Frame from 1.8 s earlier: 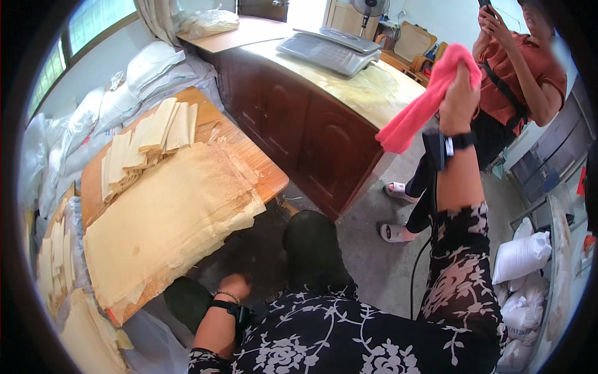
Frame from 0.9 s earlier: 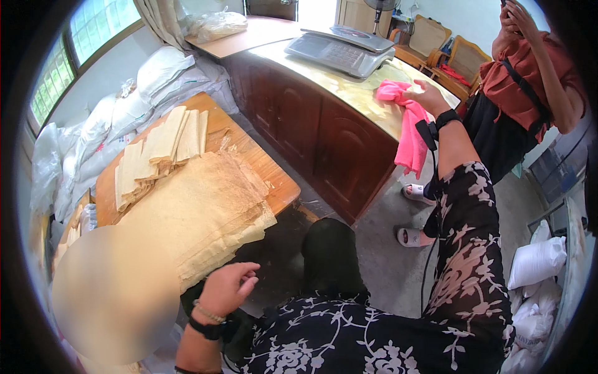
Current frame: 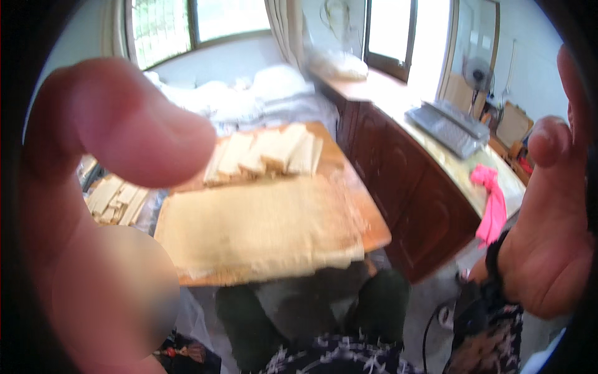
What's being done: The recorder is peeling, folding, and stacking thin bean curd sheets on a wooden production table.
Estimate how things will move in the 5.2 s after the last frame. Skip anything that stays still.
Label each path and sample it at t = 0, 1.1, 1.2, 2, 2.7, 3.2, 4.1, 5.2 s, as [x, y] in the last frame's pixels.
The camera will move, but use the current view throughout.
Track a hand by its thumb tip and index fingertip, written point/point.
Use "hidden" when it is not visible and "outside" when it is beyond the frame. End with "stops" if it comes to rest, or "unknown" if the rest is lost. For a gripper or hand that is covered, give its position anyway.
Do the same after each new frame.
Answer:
thin bean curd sheet: [257, 224] [257, 224] [257, 224] [257, 224] [257, 224] [260, 229] [249, 196] [229, 219]
left hand: [260, 302]/[254, 238] [162, 271]/[159, 262] [164, 274]/[162, 265] [163, 266]/[162, 257] [272, 258]/[276, 251] [318, 242]/[317, 238] [282, 204]/[275, 217] [224, 246]/[214, 237]
right hand: [415, 264]/[406, 247] [251, 256]/[242, 252] [246, 257]/[239, 254] [269, 264]/[267, 260] [345, 264]/[341, 253] [355, 252]/[344, 244] [302, 234]/[302, 224] [244, 227]/[255, 234]

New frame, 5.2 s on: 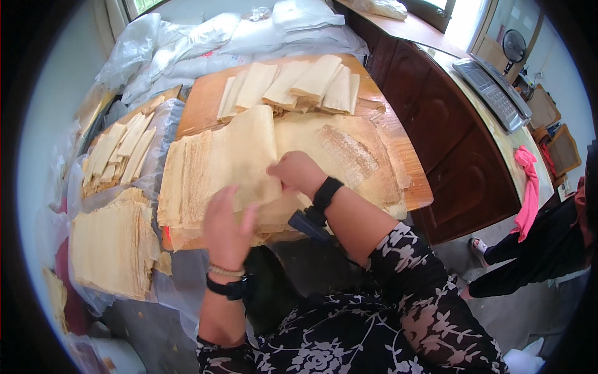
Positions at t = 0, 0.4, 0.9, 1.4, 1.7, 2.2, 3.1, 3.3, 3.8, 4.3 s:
thin bean curd sheet: [245, 159] [223, 147] [122, 163] [105, 119] [62, 137] [305, 157] [325, 181] [331, 185] [335, 170] [329, 175]
left hand: [250, 203]/[236, 192] [207, 174]/[206, 177] [72, 182]/[75, 175] [40, 132]/[44, 126] unknown
right hand: [271, 175]/[284, 183] [262, 186]/[264, 164] [266, 191]/[266, 167] [268, 192]/[268, 167] [264, 196]/[267, 162] [339, 199]/[314, 205] [365, 236]/[361, 209] [377, 226]/[373, 215] [389, 204]/[380, 202] [373, 206]/[380, 175]

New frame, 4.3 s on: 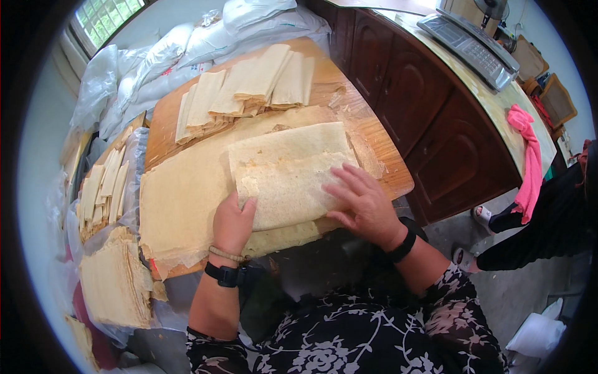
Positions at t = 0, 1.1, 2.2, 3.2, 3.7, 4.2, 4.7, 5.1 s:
thin bean curd sheet: [292, 178] [295, 173] [203, 93] [198, 98] stops
thin bean curd sheet with brown patch: [192, 196] [192, 196] [192, 196] [192, 196] [240, 177] [237, 171] [278, 96] [215, 137]
left hand: [254, 199]/[247, 198] [253, 185]/[249, 183] [204, 110]/[202, 108] [175, 267]/[169, 255] [168, 258]/[162, 246] [175, 236]/[172, 222] [180, 233]/[178, 220] [260, 221]/[244, 192]
right hand: [339, 207]/[339, 173] [349, 149]/[358, 131] [409, 194]/[406, 184] [308, 268]/[300, 267] [278, 263]/[272, 262] [181, 221]/[176, 199] [298, 112]/[294, 104] [185, 193]/[176, 172]

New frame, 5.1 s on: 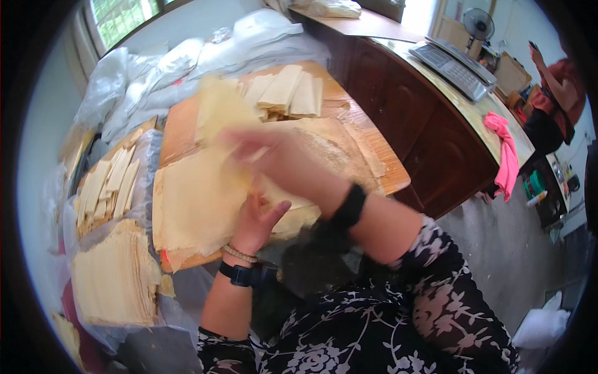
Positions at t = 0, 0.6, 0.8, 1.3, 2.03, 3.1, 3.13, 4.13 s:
thin bean curd sheet with brown patch: [234, 140] [271, 160] [271, 154] [264, 170] [263, 178] [281, 134] [282, 132] [268, 182]
left hand: [283, 208]/[267, 184] [260, 141]/[263, 155] [260, 137]/[262, 150] [259, 197]/[267, 201] [163, 199]/[161, 190] [193, 220]/[199, 215] [191, 219]/[198, 213] [186, 234]/[187, 228]
right hand: [241, 159]/[230, 145] [297, 216]/[302, 194] [307, 199]/[315, 185] [319, 190]/[315, 178] [375, 152]/[362, 151] [379, 43]/[361, 42] [379, 44]/[362, 42] [371, 160]/[364, 155]

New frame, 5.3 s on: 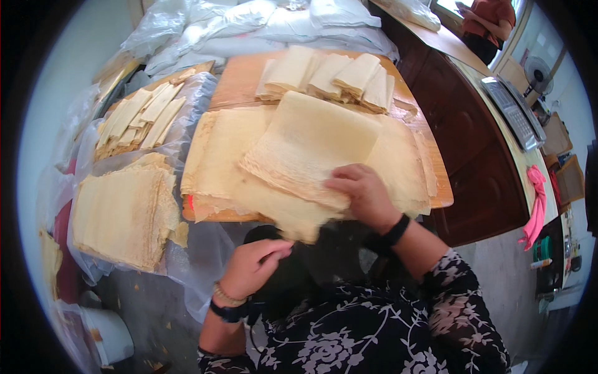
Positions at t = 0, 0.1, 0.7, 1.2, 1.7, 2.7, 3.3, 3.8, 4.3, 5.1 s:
thin bean curd sheet with brown patch: [308, 159] [323, 165] [353, 174] [357, 155] [352, 156] [350, 160] [355, 155] [316, 41] [313, 68] [313, 68]
left hand: [271, 251]/[280, 242] [255, 249]/[263, 240] [294, 215]/[312, 190] [314, 163]/[306, 169] [309, 165]/[299, 172] [310, 145]/[298, 156] [340, 179]/[350, 152] [307, 57]/[304, 47] [332, 152]/[334, 141] [226, 214]/[225, 197]
right hand: [342, 198]/[329, 185] [368, 204]/[356, 190] [401, 211]/[385, 197] [391, 182]/[385, 181] [370, 200]/[369, 172] [393, 165]/[394, 167] [363, 187]/[364, 158] [442, 192]/[445, 177] [440, 218]/[431, 216] [387, 228]/[377, 225]

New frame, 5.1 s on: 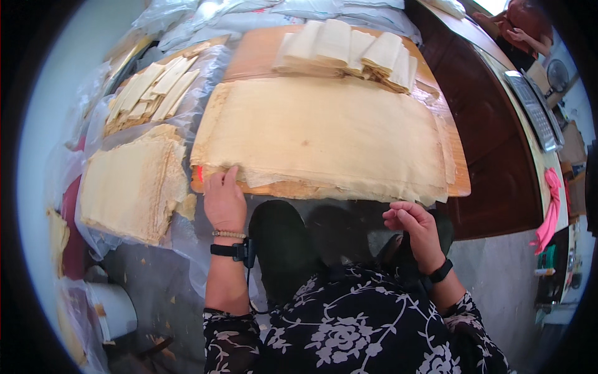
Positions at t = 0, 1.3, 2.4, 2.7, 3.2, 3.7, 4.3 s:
thin bean curd sheet: [318, 134] [335, 133] [282, 117] [283, 117] [272, 101] [142, 100] [349, 127]
left hand: [236, 187]/[236, 169] [401, 148]/[399, 141] [260, 148]/[268, 157] [259, 169]/[246, 179] [265, 130]/[254, 129] [106, 104]/[109, 100] [387, 183]/[381, 160]
right hand: [402, 212]/[392, 207] [422, 186]/[419, 176] [315, 133]/[331, 136] [314, 128]/[319, 132] [317, 138]/[320, 120] [317, 148]/[320, 126] [371, 175]/[366, 170]

